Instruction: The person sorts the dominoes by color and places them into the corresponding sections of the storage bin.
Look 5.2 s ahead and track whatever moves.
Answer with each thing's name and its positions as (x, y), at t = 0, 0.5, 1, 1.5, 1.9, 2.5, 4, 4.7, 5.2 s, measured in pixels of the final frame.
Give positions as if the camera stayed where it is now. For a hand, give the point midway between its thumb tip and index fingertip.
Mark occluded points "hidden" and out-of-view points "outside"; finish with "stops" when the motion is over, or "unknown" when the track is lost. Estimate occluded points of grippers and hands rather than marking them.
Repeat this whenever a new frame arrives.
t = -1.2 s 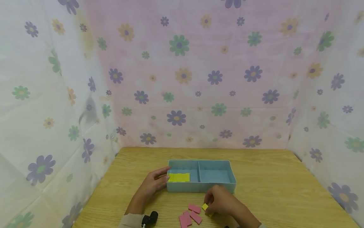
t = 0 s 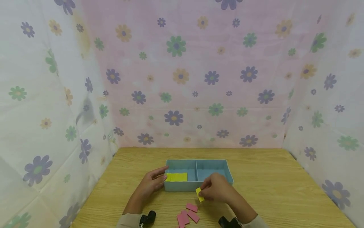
yellow domino: (200, 194) (198, 181) (196, 172) (193, 169) (192, 168) (192, 169) (192, 178) (189, 177) (186, 177)
right hand: (203, 195) (202, 180) (199, 172) (197, 168) (195, 167) (195, 168) (186, 163) (182, 162) (181, 163)

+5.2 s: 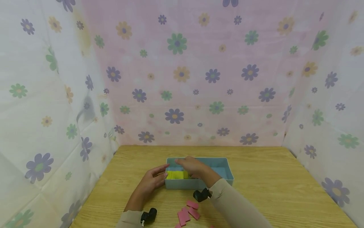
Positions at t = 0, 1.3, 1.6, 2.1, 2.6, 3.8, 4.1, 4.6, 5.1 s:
pink domino: (181, 218) (181, 218) (181, 218) (181, 218) (181, 218) (181, 218) (180, 222) (174, 217) (174, 216)
left hand: (171, 170) (171, 170) (171, 170) (171, 170) (171, 171) (187, 222) (185, 218) (175, 211) (177, 217)
right hand: (182, 161) (185, 157) (207, 155) (225, 165) (227, 170) (227, 169) unknown

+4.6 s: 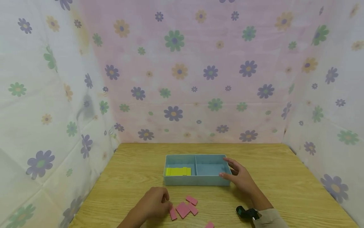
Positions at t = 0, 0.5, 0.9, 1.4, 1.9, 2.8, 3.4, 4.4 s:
pink domino: (173, 213) (172, 212) (170, 206) (171, 205) (172, 201) (181, 185) (189, 175) (204, 162)
left hand: (173, 207) (175, 213) (172, 205) (174, 208) (175, 203) (184, 189) (193, 176) (207, 161)

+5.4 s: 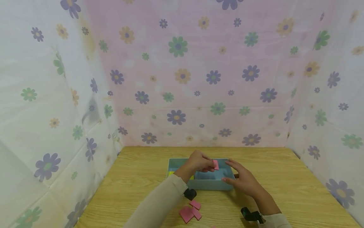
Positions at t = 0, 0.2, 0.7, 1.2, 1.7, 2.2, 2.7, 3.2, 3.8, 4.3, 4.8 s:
pink domino: (216, 165) (215, 165) (217, 164) (219, 165) (222, 167) (219, 174) (220, 174) (224, 174) stops
left hand: (220, 165) (220, 165) (221, 164) (223, 165) (226, 167) (222, 165) (225, 158) (228, 158) (230, 158) (225, 157) (214, 162)

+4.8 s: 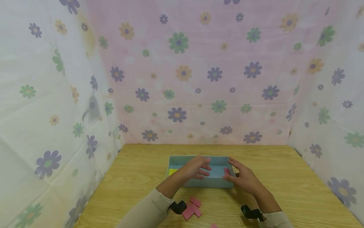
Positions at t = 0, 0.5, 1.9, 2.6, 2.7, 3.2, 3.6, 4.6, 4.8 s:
pink domino: (196, 201) (196, 201) (196, 202) (195, 202) (195, 202) (198, 197) (201, 189) (206, 179) (206, 179)
left hand: (215, 161) (203, 183) (200, 203) (200, 204) (200, 204) (203, 199) (206, 190) (212, 178) (212, 177)

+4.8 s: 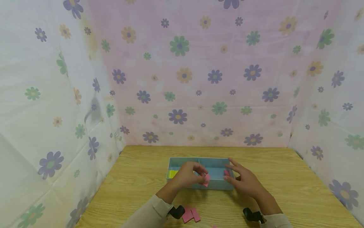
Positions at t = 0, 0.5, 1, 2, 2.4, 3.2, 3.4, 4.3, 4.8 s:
pink domino: (206, 180) (206, 179) (210, 171) (218, 164) (218, 165) (220, 168) (220, 169) (219, 173) (220, 174)
left hand: (212, 178) (211, 178) (214, 169) (223, 162) (223, 162) (224, 165) (224, 165) (224, 165) (222, 163)

